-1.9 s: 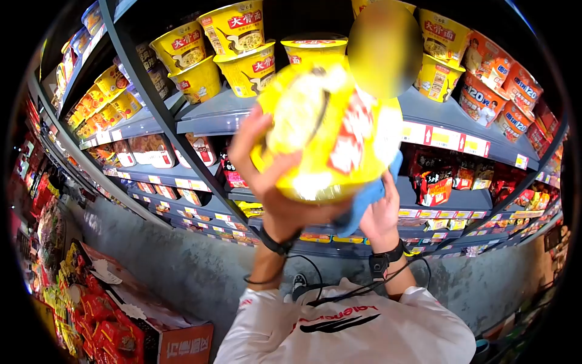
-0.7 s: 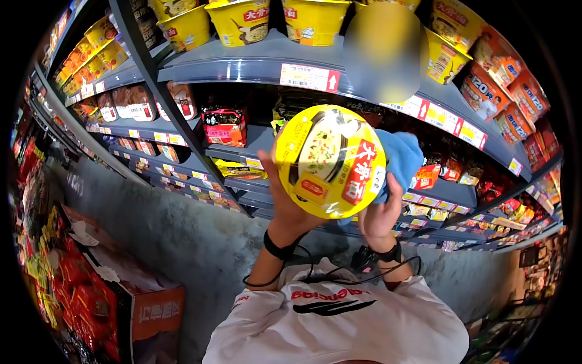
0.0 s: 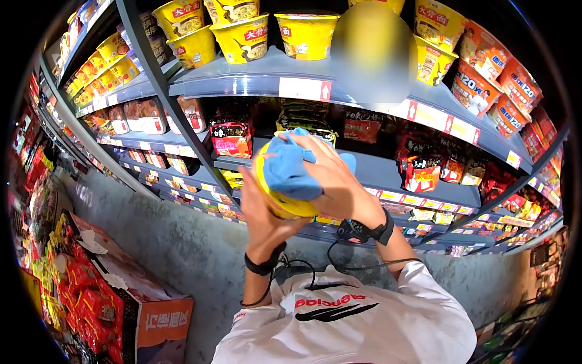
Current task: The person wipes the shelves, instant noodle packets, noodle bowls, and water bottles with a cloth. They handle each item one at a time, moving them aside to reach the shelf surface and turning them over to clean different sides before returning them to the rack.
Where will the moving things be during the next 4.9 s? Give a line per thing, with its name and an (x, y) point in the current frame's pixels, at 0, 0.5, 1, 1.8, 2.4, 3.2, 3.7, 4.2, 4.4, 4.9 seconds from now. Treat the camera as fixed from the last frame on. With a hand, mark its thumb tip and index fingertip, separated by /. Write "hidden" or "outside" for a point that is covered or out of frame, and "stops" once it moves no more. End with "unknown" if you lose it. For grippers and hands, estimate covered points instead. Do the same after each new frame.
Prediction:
blue cleaning cloth: (293, 167) (299, 163) (291, 181) (353, 168) (344, 146) (465, 202) (459, 202) (456, 207) (454, 206) (474, 131)
yellow noodle bowl: (277, 187) (280, 188) (273, 199) (310, 210) (368, 203) outside outside stops
yellow noodle bowl: outside outside outside outside outside outside outside outside outside (443, 147)
left hand: (313, 211)/(264, 162) (306, 209)/(245, 163) (302, 223)/(237, 172) (319, 226)/(258, 203) (356, 216)/(306, 187) outside (398, 5)/outside (404, 13)/outside (420, 23)/outside (464, 149)/(455, 138)
right hand: (298, 195)/(280, 166) (304, 193)/(285, 167) (300, 211)/(284, 186) (357, 175)/(337, 169) (378, 201)/(368, 180) (472, 186)/(450, 192) (470, 177)/(442, 185) (465, 187)/(441, 193) (464, 185)/(440, 188) (481, 135)/(449, 116)

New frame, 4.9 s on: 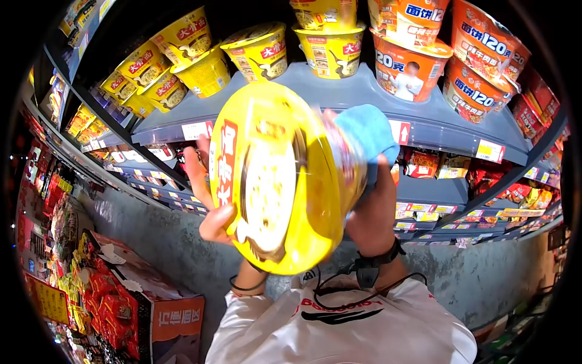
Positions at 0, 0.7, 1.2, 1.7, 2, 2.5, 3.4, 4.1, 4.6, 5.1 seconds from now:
blue cleaning cloth: (368, 135) (327, 164) (333, 168) (403, 194) (344, 217) (304, 224) (316, 194) (317, 204) (316, 193) (312, 225)
yellow noodle bowl: (282, 177) (332, 242) (337, 249) (323, 223) (304, 196) (289, 193) (308, 240) (257, 217) (262, 221) (241, 176)
left hand: (283, 185)/(228, 187) (314, 209)/(283, 189) (323, 220)/(291, 190) (310, 235)/(279, 207) (327, 223)/(279, 178) (299, 215)/(270, 174) (309, 261)/(300, 207) (282, 246)/(261, 225) (293, 236)/(273, 216) (258, 199)/(235, 178)
right hand: (375, 140)/(327, 124) (354, 175)/(318, 164) (364, 192)/(335, 162) (388, 209)/(373, 179) (336, 226)/(337, 189) (304, 246)/(282, 210) (319, 207)/(311, 192) (308, 214)/(298, 202) (323, 183)/(295, 169) (332, 204)/(300, 202)

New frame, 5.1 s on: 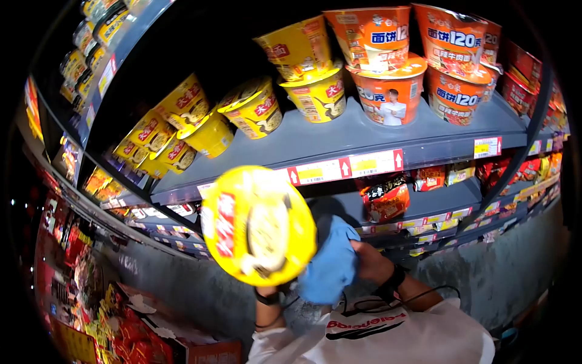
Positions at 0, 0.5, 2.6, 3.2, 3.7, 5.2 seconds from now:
blue cleaning cloth: (329, 260) (347, 267) (362, 292) (294, 237) (334, 221) (359, 223)
yellow noodle bowl: (258, 225) (219, 75) (230, 76) stops
yellow noodle bowl: (296, 47) (296, 47) (340, 247) (324, 277) (299, 282) (313, 241)
left hand: (277, 243)/(253, 228) (237, 66)/(203, 64) (351, 289)/(340, 268) (295, 309)/(275, 273) (333, 293)/(254, 281) (301, 249)/(278, 252)
right hand: (344, 238)/(315, 241) (349, 251)/(325, 252) (365, 228)/(348, 215) (330, 228)/(298, 230) (333, 242)/(312, 218) (359, 202)/(329, 193)

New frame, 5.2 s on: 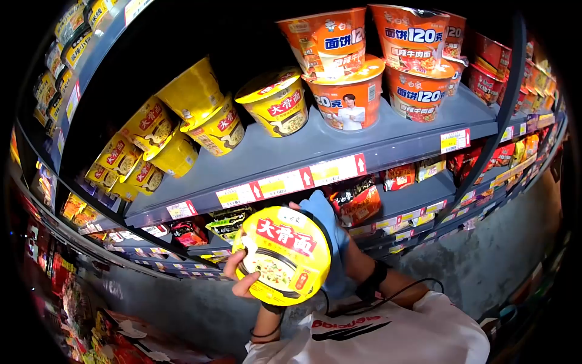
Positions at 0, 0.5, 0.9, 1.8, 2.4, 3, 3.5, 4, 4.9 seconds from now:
blue cleaning cloth: (327, 232) (362, 244) (368, 251) (370, 252) (371, 253) (388, 248) (390, 241) (363, 301) (255, 271)
yellow noodle bowl: (281, 255) (228, 76) (255, 60) (256, 63) (251, 65) (236, 69) stops
orange noodle bowl: (325, 43) (325, 43) (325, 43) (325, 43) (325, 43) (343, 40) (335, 52) (305, 250) (256, 299)
left hand: (271, 263)/(249, 268) (244, 59)/(185, 57) (280, 61)/(214, 43) (268, 97)/(208, 56) (265, 81)/(208, 38) (348, 54)/(319, 29) (352, 93)/(325, 33) (263, 283)/(217, 236) (276, 296)/(225, 276)
right hand: (325, 211)/(295, 205) (365, 225)/(344, 241) (369, 232)/(352, 247) (371, 228)/(358, 243) (368, 228)/(354, 237) (384, 224)/(365, 217) (388, 209)/(369, 207) (329, 249)/(314, 238) (268, 297)/(255, 281)

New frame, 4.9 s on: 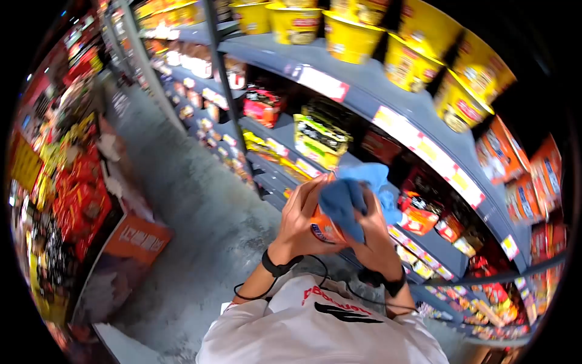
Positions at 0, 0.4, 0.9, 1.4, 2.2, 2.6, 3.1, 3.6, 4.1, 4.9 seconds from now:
blue cleaning cloth: (355, 198) (304, 184) (284, 187) (361, 253) (427, 295) (418, 295) (410, 291) (385, 213) (349, 188) (242, 185)
orange noodle bowl: (327, 223) (287, 218) (259, 223) (347, 216) (525, 122) (518, 123) (526, 118) (526, 118) (526, 118) hidden
left hand: (341, 233)/(327, 178) (299, 233)/(275, 181) (268, 248)/(245, 195) (346, 247)/(310, 188) (544, 140)/(532, 109) (532, 150)/(522, 110) (473, 217)/(467, 206) (270, 267)/(266, 276) (238, 270)/(242, 275) (214, 228)/(214, 228)
right hand: (342, 230)/(343, 206) (305, 219)/(298, 194) (293, 198)/(288, 193) (372, 221)/(361, 210) (443, 284)/(430, 277) (434, 283)/(420, 278) (431, 276)/(420, 267) (374, 225)/(375, 210) (340, 200)/(335, 185) (234, 174)/(235, 171)

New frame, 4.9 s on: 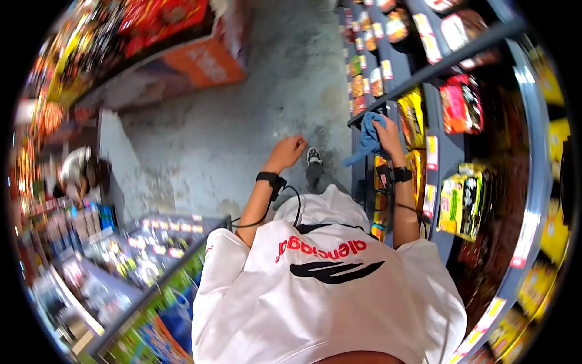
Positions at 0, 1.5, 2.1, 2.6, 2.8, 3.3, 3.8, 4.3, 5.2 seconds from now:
blue cleaning cloth: (368, 136) (165, 292) (144, 296) (142, 292) (138, 296) (106, 279) (89, 269) (98, 281) (101, 280)
left hand: (302, 142)/(302, 141) (177, 299)/(179, 305) (139, 292)/(139, 298) (142, 275)/(139, 281) (133, 279)/(131, 283) (100, 262)/(101, 266) (90, 265)/(85, 273) (100, 276)/(99, 286) (112, 291)/(113, 291)
right hand: (372, 120)/(374, 115) (153, 281)/(155, 281) (138, 299)/(141, 305) (132, 293)/(129, 299) (128, 291)/(125, 296) (103, 271)/(102, 281) (88, 268)/(85, 273) (97, 283)/(96, 286) (104, 283)/(99, 284)

